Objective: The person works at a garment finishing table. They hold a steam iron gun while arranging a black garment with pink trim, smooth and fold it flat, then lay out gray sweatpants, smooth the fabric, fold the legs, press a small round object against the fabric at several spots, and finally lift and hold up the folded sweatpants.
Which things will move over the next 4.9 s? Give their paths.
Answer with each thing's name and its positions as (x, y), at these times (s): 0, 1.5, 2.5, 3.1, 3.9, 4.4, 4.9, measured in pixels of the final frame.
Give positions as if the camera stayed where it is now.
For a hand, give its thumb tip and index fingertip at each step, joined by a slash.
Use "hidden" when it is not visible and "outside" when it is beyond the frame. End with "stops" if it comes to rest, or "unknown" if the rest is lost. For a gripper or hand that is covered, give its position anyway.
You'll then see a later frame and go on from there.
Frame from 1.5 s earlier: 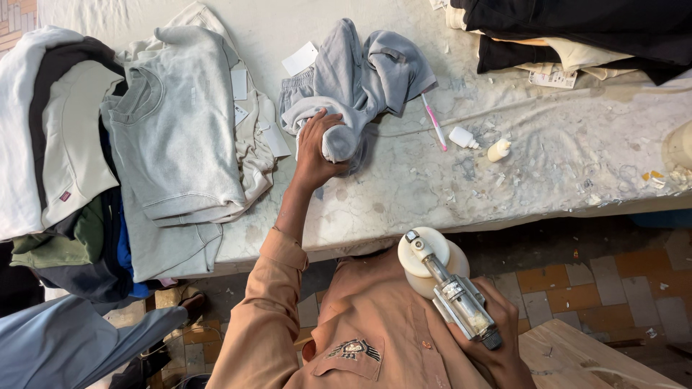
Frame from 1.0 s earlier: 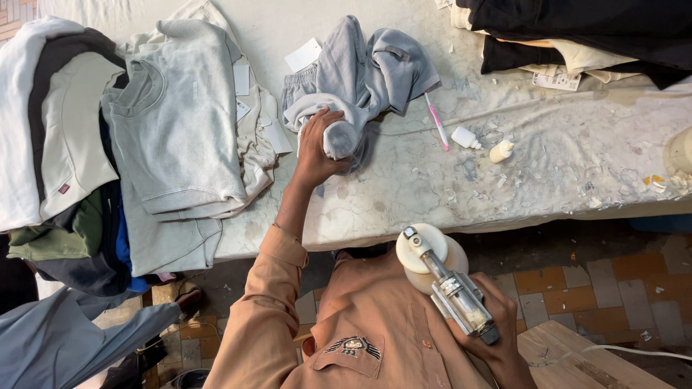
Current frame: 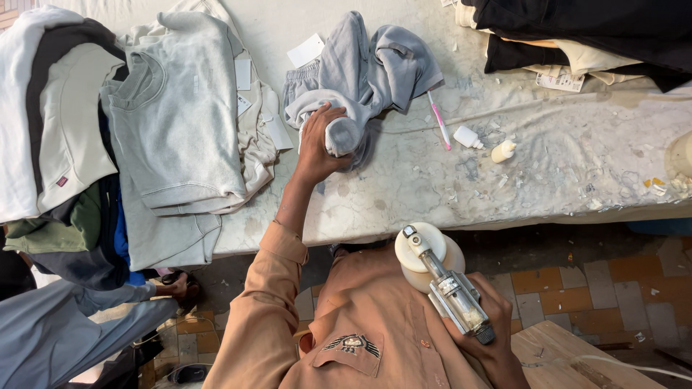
spray gun with cream tank: (442, 279) (449, 281) (445, 285) (443, 284) (441, 284) (450, 281) (572, 206)
left hand: (350, 158)/(345, 116) (350, 161)/(346, 114) (348, 159)/(343, 113) (348, 160)/(344, 114) (347, 157)/(341, 112) (348, 158)/(341, 111) (347, 143)/(323, 103)
right hand: (444, 305)/(450, 280) (449, 303)/(454, 286) (449, 306)/(456, 285) (447, 307)/(455, 284) (444, 304)/(453, 281) (453, 306)/(458, 286) (538, 223)/(564, 220)

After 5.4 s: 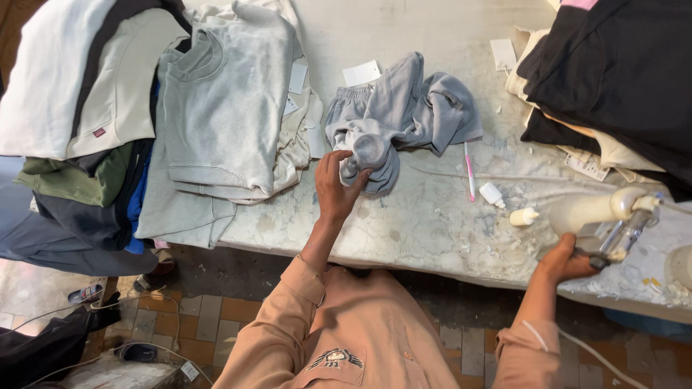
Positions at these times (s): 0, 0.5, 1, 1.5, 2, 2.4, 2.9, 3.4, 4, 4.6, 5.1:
gray sweatpants: (394, 117) (394, 114) (393, 110) (403, 109) (404, 109) (404, 111) (403, 115) (404, 109) (405, 111) (407, 106) (400, 120)
left hand: (369, 172)/(350, 155) (364, 164)/(354, 153) (371, 173)/(369, 166) (395, 193)/(410, 175) (385, 180)/(393, 168) (377, 183)/(385, 172) (374, 159)/(386, 142) (368, 125)/(368, 107) (375, 117)/(372, 104) (366, 137)/(364, 138) (338, 152)/(349, 146)
right hand: (572, 230)/(603, 232) (545, 261)/(561, 278) (384, 169)/(390, 139) (403, 191)/(408, 181) (379, 173)/(388, 189) (378, 184)/(381, 205) (377, 216)/(396, 201) (368, 164)/(387, 139) (357, 164)/(385, 146) (366, 136)/(378, 120) (373, 175)/(407, 158)

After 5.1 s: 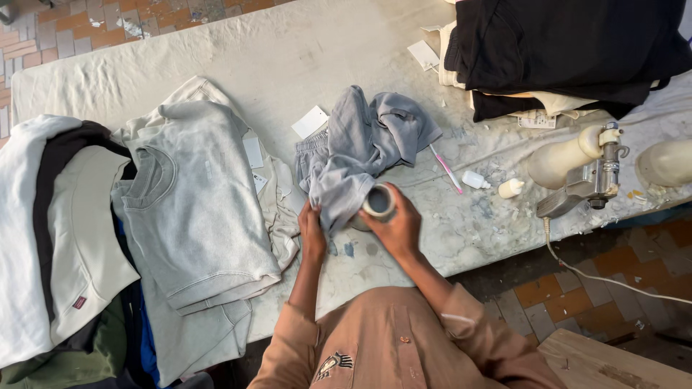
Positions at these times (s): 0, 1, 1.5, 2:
gray sweatpants: (359, 149) (356, 179) (374, 192) (351, 230)
open cream plastic bottle: (373, 207) (502, 221) stops
left hand: (317, 202)/(324, 192) (340, 168)/(294, 153) (369, 224)/(351, 195) (321, 271)/(259, 205)
right hand: (360, 211)/(384, 183) (425, 256)/(452, 226) (400, 180)/(394, 177) (373, 196)/(397, 180)

